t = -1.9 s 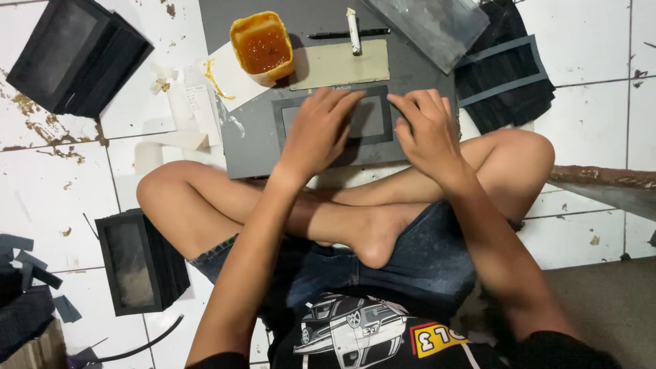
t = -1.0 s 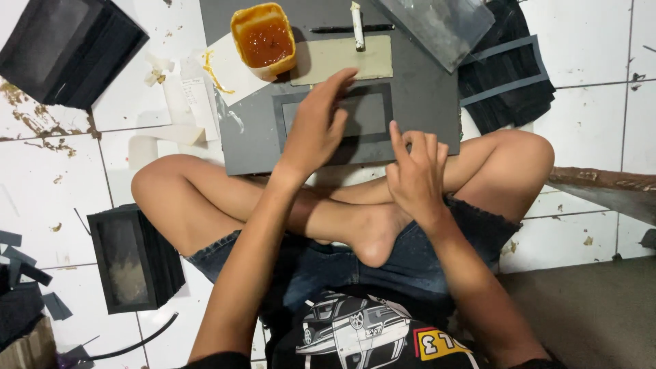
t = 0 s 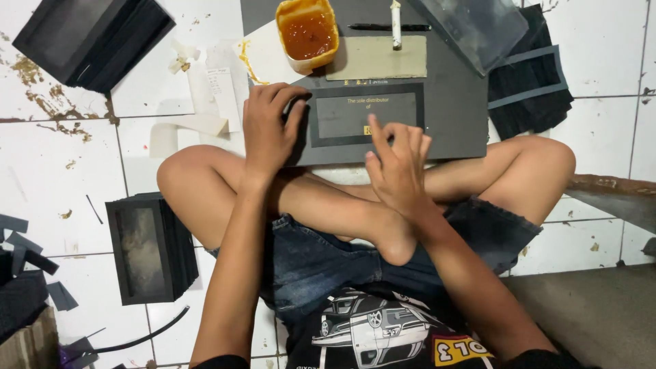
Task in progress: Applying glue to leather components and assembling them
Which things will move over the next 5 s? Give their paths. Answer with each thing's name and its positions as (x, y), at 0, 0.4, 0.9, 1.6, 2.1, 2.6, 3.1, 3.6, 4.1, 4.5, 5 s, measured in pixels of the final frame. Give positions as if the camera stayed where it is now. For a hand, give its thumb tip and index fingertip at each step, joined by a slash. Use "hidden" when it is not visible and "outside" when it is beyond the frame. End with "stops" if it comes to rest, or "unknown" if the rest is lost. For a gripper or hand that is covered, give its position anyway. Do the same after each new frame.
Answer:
black frame with clear window: (366, 115) (366, 115) (366, 115) (366, 115) (382, 121) (325, 171) (127, 232) (138, 233) (144, 228) (143, 226) (172, 234)
left hand: (306, 102)/(310, 94) (313, 93)/(300, 83) (310, 93)/(298, 80) (313, 93)/(311, 84) (354, 119)/(361, 110) (244, 203)/(234, 198) (93, 299)/(81, 297) (113, 294)/(107, 292) (114, 290)/(108, 288) (116, 289)/(108, 286) (79, 298)/(71, 295)
right hand: (368, 153)/(367, 114) (317, 142)/(310, 116) (324, 120)/(320, 89) (456, 103)/(455, 82) (452, 132)/(467, 104) (391, 162)/(389, 133) (147, 190)/(108, 175) (134, 188)/(104, 181) (142, 182)/(118, 178) (139, 179)/(115, 179) (139, 163)/(122, 143)

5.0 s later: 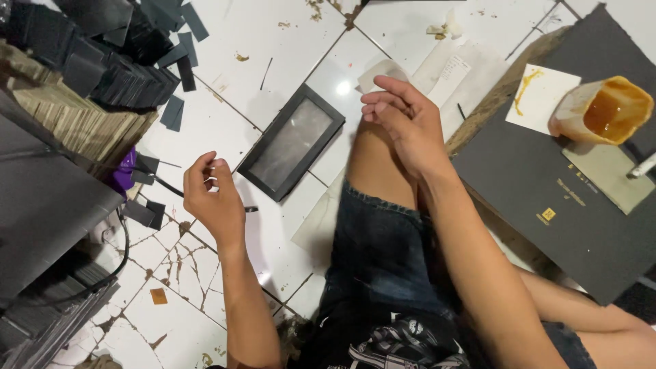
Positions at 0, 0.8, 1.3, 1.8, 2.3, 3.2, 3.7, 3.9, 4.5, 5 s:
blue-grey leather frame: outside outside outside outside (638, 288) (613, 252) (620, 250) (614, 248) stops
white glue applicator stick: (644, 166) (644, 166) (644, 166) (644, 166) (644, 166) (644, 166) (644, 166) (644, 166) outside (645, 160)
left hand: (219, 161)/(215, 153) (520, 261)/(521, 262) (617, 311)/(593, 318) outside/(630, 341) (587, 269)/(566, 296) (559, 257)/(583, 234) (603, 222)/(621, 211) (601, 222)/(616, 209) (602, 217)/(614, 199) (599, 218)/(613, 198)
right hand: (379, 106)/(377, 79) (577, 315)/(597, 298) (655, 311)/outside outside (612, 287)/(631, 274) (611, 293)/outside outside outside outside outside

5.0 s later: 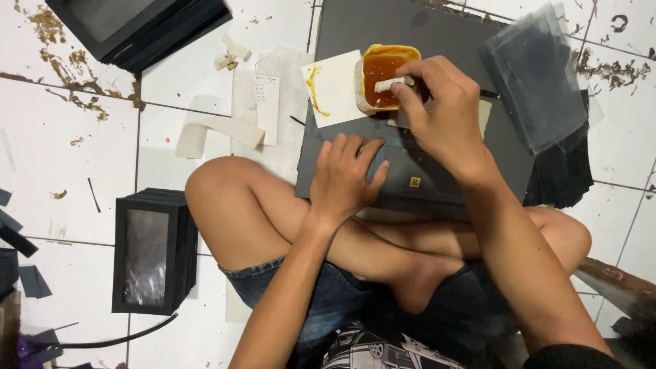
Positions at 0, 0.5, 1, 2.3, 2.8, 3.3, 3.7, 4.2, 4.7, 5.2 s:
white glue applicator stick: (396, 83) (418, 82) (461, 134) (460, 153) (416, 149) (397, 149) (393, 153) (389, 193) (456, 128) (401, 83)
left hand: (384, 161)/(382, 138) (385, 162)/(382, 139) (379, 156)/(387, 141) (380, 158)/(383, 145) (379, 158)/(378, 148) (370, 153)/(369, 148) (373, 141)/(363, 135) (374, 137)/(362, 134) (373, 162)/(379, 143) (370, 162)/(373, 148)
right hand: (399, 86)/(402, 73) (431, 74)/(433, 70) (480, 124)/(472, 126) (466, 148)/(462, 151) (417, 142)/(415, 145) (398, 143)/(394, 145) (392, 147)/(391, 148) (385, 194)/(386, 193) (467, 136)/(474, 126) (407, 67)/(417, 67)

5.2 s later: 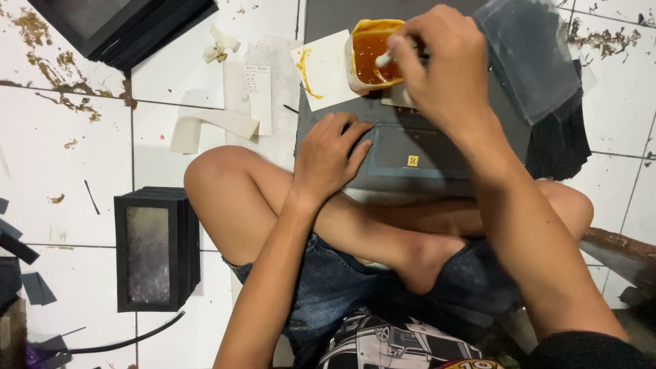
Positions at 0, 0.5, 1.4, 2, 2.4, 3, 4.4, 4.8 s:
white glue applicator stick: (393, 55) (402, 122) (395, 124) (387, 170) (386, 135) (396, 143) (387, 146) (392, 164)
left hand: (365, 141)/(368, 126) (365, 132)/(368, 124) (370, 118)/(362, 108) stops
right hand: (397, 38)/(407, 37) (408, 113)/(410, 113) (398, 118)/(397, 119) (385, 160)/(388, 165) (386, 130)/(386, 132) (397, 144)/(399, 135) (385, 144)/(386, 143) (392, 167)/(393, 164)

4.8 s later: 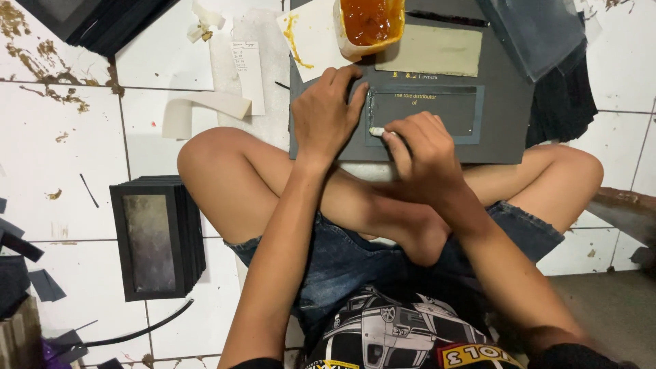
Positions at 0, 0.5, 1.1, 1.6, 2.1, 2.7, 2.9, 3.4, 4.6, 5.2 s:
white glue applicator stick: (386, 133) (459, 117) (370, 6) (403, 29) (469, 103) (493, 142) (483, 142) (450, 145) (398, 153) (499, 142)
left hand: (361, 85)/(354, 74) (356, 98)/(361, 78) (359, 98)/(359, 78) (351, 102)/(360, 82) (360, 108)/(365, 88) (374, 137)/(375, 99) (371, 137)/(376, 102) (370, 137)/(374, 101) (366, 139)/(371, 101) (372, 139)/(378, 101)
right hand: (388, 136)/(388, 133) (477, 115)/(473, 114) outside (412, 21)/(412, 15) (486, 87)/(467, 93) (494, 146)/(498, 140) (484, 146)/(486, 141) (448, 144)/(448, 140) (392, 151)/(393, 145) (499, 139)/(501, 139)

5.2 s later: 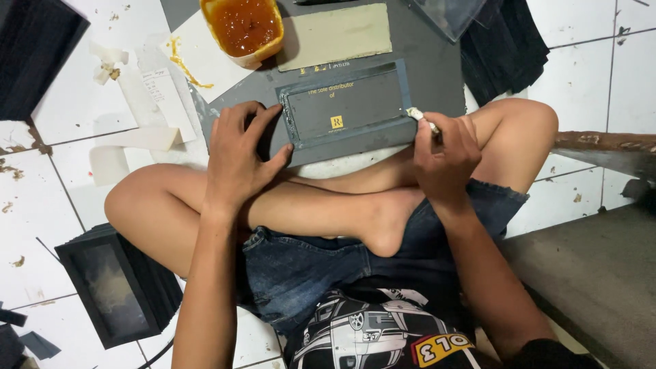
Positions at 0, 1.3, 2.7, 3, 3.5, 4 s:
white glue applicator stick: (423, 120) (357, 144) (248, 15) (325, 62) (433, 74) (414, 72)
left hand: (292, 146)/(282, 107) (293, 145)/(282, 107) (256, 128)/(244, 94) (260, 129)/(251, 97) (329, 111)/(335, 94) (389, 63)/(388, 47)
right hand: (423, 116)/(424, 116) (354, 143)/(354, 139) (249, 14)/(245, 10) (329, 61)/(328, 56) (432, 75)/(435, 67) (415, 76)/(418, 69)

